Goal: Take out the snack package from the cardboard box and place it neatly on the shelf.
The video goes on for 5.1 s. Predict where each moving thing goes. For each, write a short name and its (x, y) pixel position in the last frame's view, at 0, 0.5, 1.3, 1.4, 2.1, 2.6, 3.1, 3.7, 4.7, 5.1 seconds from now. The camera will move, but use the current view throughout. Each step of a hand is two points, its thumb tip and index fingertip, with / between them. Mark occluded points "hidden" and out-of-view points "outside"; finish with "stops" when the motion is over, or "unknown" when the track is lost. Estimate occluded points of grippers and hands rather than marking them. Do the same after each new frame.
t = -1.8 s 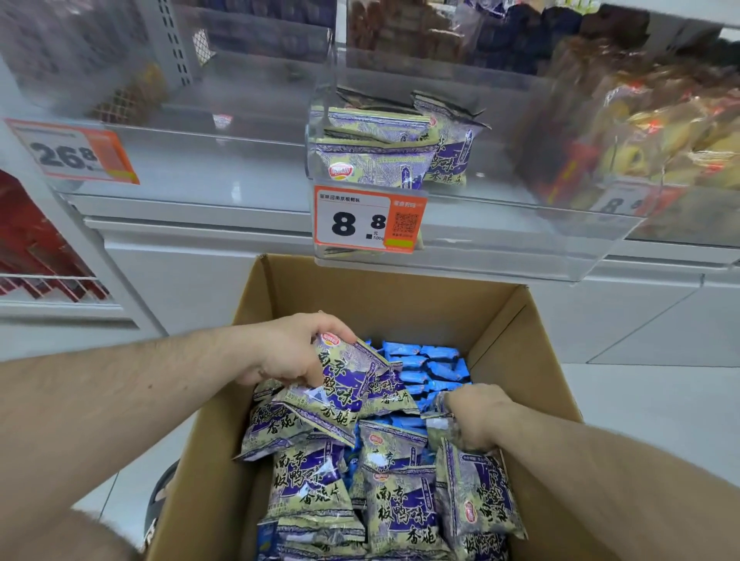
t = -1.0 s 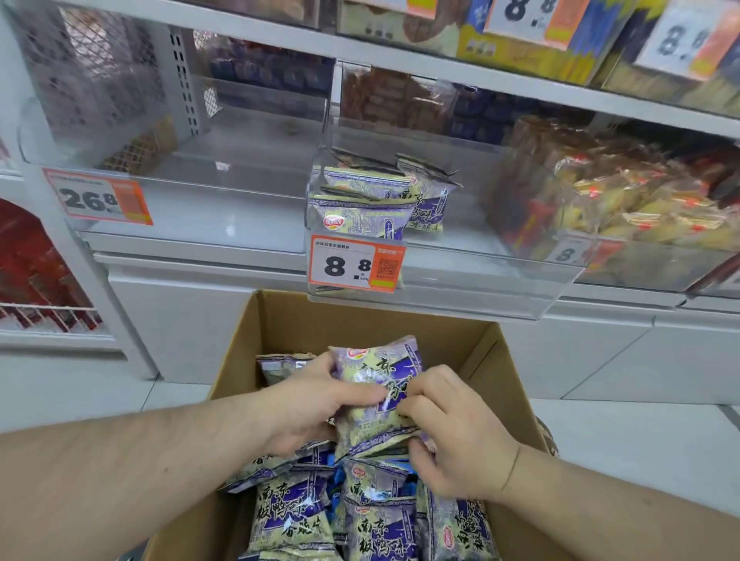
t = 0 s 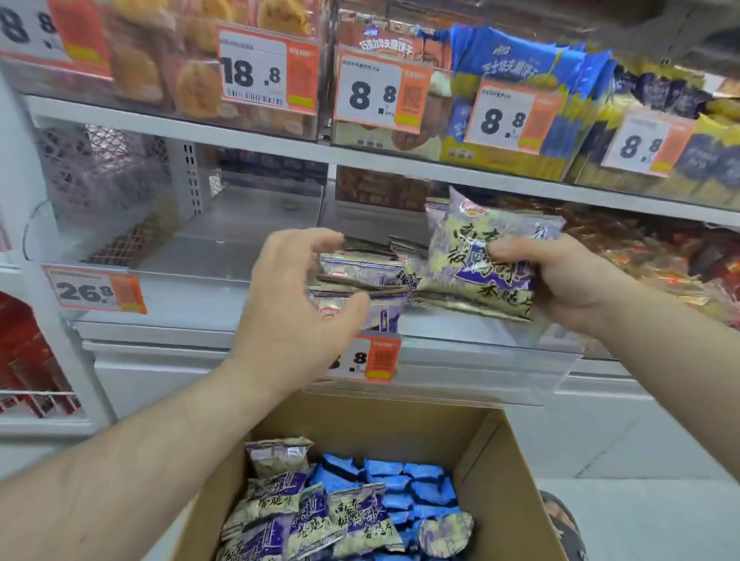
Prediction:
purple and green snack packets: (486, 257) (431, 292) (425, 299) stops
purple and green snack packets: hidden hidden hidden hidden outside (370, 502) (338, 489) (313, 476) (377, 442) (394, 424)
left hand: (363, 298)/(345, 238) (307, 289)/(324, 276) (316, 285)/(309, 249) (349, 314)/(354, 284) (364, 533)/(379, 535) (384, 495)/(354, 426) (335, 482)/(336, 466) (316, 466)/(314, 451) (374, 437)/(369, 408) (437, 466)/(409, 396)
right hand: (483, 264)/(467, 250) (417, 292)/(428, 285) (420, 300)/(453, 302) (436, 285)/(467, 270) outside (388, 453)/(383, 455) (441, 521)/(449, 494) (466, 482)/(441, 482) (394, 512)/(459, 495) (343, 514)/(418, 387)

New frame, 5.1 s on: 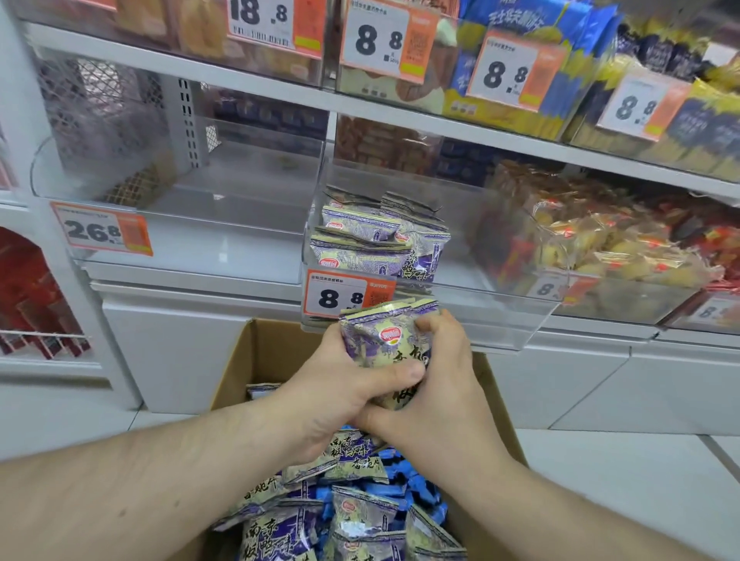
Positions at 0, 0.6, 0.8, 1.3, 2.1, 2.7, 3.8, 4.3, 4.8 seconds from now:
purple and green snack packets: (388, 349) (394, 337) (431, 298) (452, 271) (430, 292) stops
purple and green snack packets: hidden hidden hidden hidden hidden hidden (378, 425) (324, 433) (332, 440)
left hand: (425, 379)/(402, 328) (402, 347)/(388, 292) (411, 310)/(388, 260) (339, 300)/(351, 262) (345, 294)/(347, 261) (332, 456)/(345, 457) (374, 410)/(347, 450) (336, 434)/(338, 429) (320, 432)/(336, 424)
right hand: (342, 418)/(411, 318) (395, 362)/(379, 310) (438, 329)/(415, 274) (456, 294)/(439, 264) (432, 275)/(459, 279) (400, 497)/(417, 493) (404, 416)/(408, 415) (419, 484)/(420, 501) (448, 544)/(450, 538)

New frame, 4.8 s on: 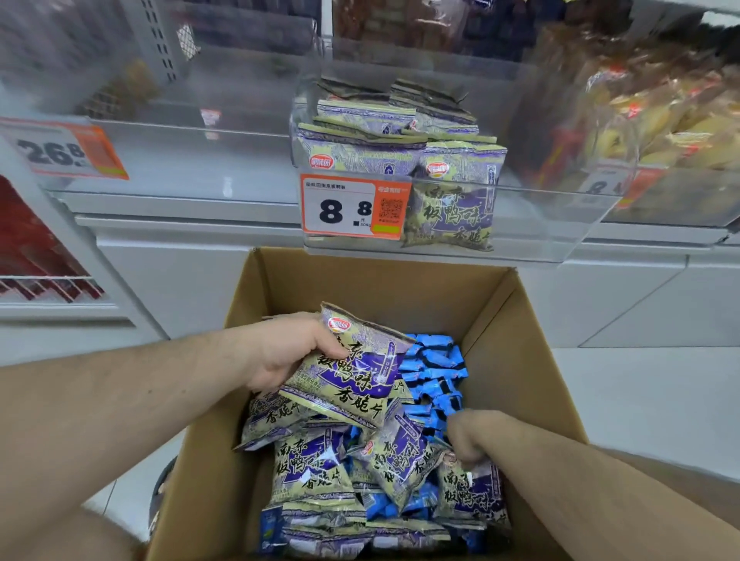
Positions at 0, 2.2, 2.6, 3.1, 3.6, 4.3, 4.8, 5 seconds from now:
purple and green snack packets: (350, 368) (487, 217) (499, 91) (489, 117) (482, 137) (486, 125) (521, 143) (521, 143)
left hand: (337, 360)/(354, 351) (498, 206)/(502, 88) (419, 192)/(402, 194) (423, 204)/(405, 199) (425, 195)/(401, 199) (407, 193)/(408, 181) (364, 367)/(370, 366) (353, 374)/(354, 370)
right hand: (475, 458)/(477, 453) (502, 245)/(506, 149) (550, 74)/(552, 15) unknown

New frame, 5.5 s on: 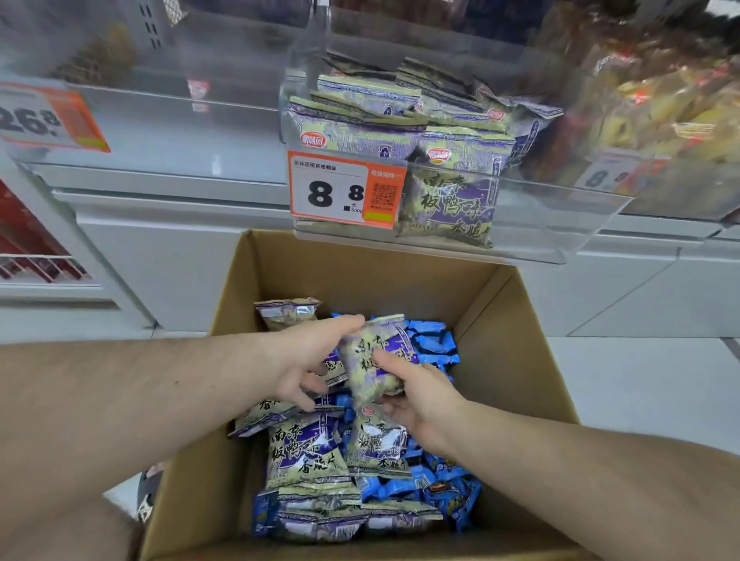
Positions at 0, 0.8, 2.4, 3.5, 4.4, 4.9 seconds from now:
purple and green snack packets: (378, 356) (311, 320) (536, 130) (500, 106) (518, 102) (518, 102)
left hand: (372, 327)/(359, 349) (322, 304)/(323, 310) (500, 264)/(510, 98) (411, 190)/(404, 190) (351, 365)/(361, 372) (336, 356)/(343, 359)
right hand: (368, 358)/(378, 370) (399, 362)/(422, 354) (483, 283)/(498, 163) (503, 176)/(512, 122) (389, 395)/(399, 375) (394, 439)/(398, 403)

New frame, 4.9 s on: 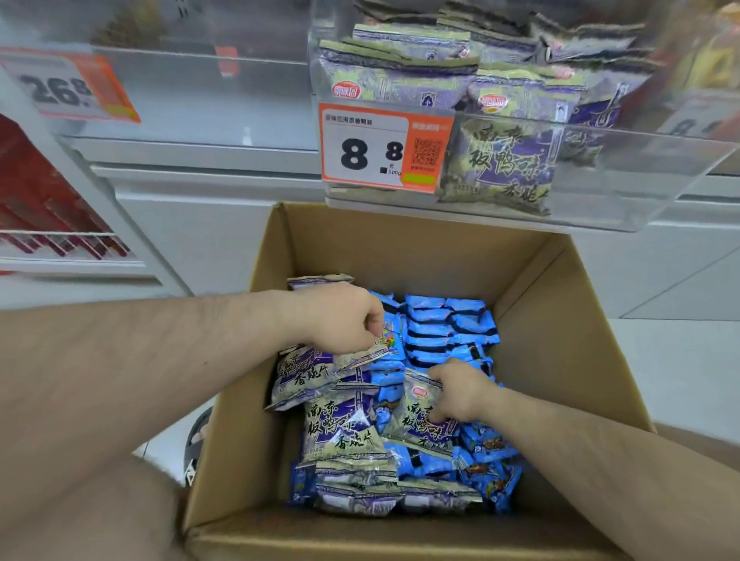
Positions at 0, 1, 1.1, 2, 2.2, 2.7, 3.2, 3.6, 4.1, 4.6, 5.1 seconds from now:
purple and green snack packets: (422, 413) (342, 299) (347, 294) (513, 290) (525, 267) (568, 250) outside (642, 62) (618, 131) (606, 158) (606, 158)
left hand: (370, 333)/(378, 336) (357, 303)/(349, 276) (366, 287)/(356, 271) (496, 325)/(461, 263) (504, 316)/(472, 233) (530, 330)/(534, 193) (462, 250)/(486, 169) (438, 249)/(461, 174) (434, 249)/(460, 177) (455, 248)/(492, 207) (350, 309)/(364, 284)
right hand: (429, 420)/(433, 383) (349, 409)/(381, 396) (380, 394)/(405, 378) (494, 315)/(473, 274) (508, 290)/(583, 190) (520, 344)/(501, 197) outside (641, 112)/(600, 23) (586, 155)/(591, 72) (580, 61)/(591, 41) (382, 347)/(396, 353)

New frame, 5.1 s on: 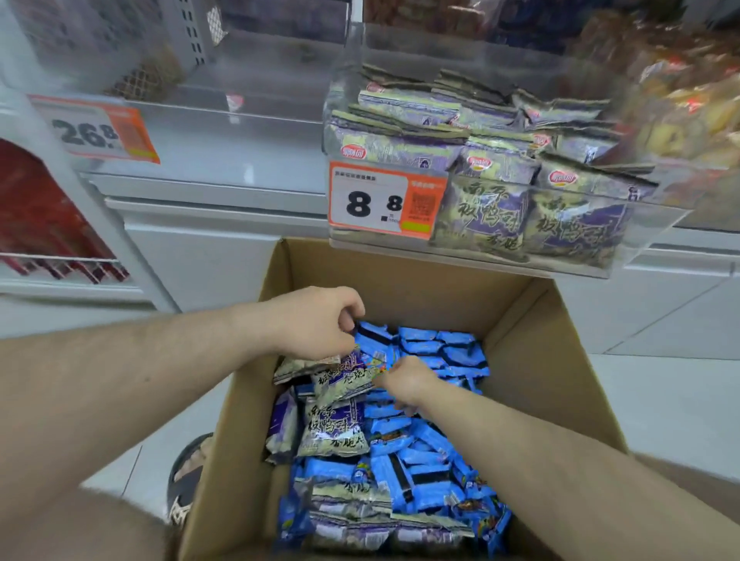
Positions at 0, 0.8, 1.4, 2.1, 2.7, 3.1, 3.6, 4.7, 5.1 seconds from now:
purple and green snack packets: (349, 378) (393, 363) (281, 300) (270, 289) (377, 318) (384, 297) (418, 224) (404, 11) (392, 25)
left hand: (350, 341)/(363, 317) (383, 347)/(358, 350) (288, 302)/(275, 283) (276, 295)/(265, 273) (352, 332)/(348, 297) (395, 328)/(372, 263) (408, 245)/(403, 182) (336, 77)/(335, 49) (337, 75)/(336, 43)
right hand: (377, 378)/(390, 385) (415, 358)/(423, 367) (334, 367)/(343, 379) (387, 379)/(383, 371) (396, 351)/(383, 320) (407, 331)/(397, 291) (417, 250)/(410, 202) (404, 29)/(432, 35) (400, 40)/(405, 70)

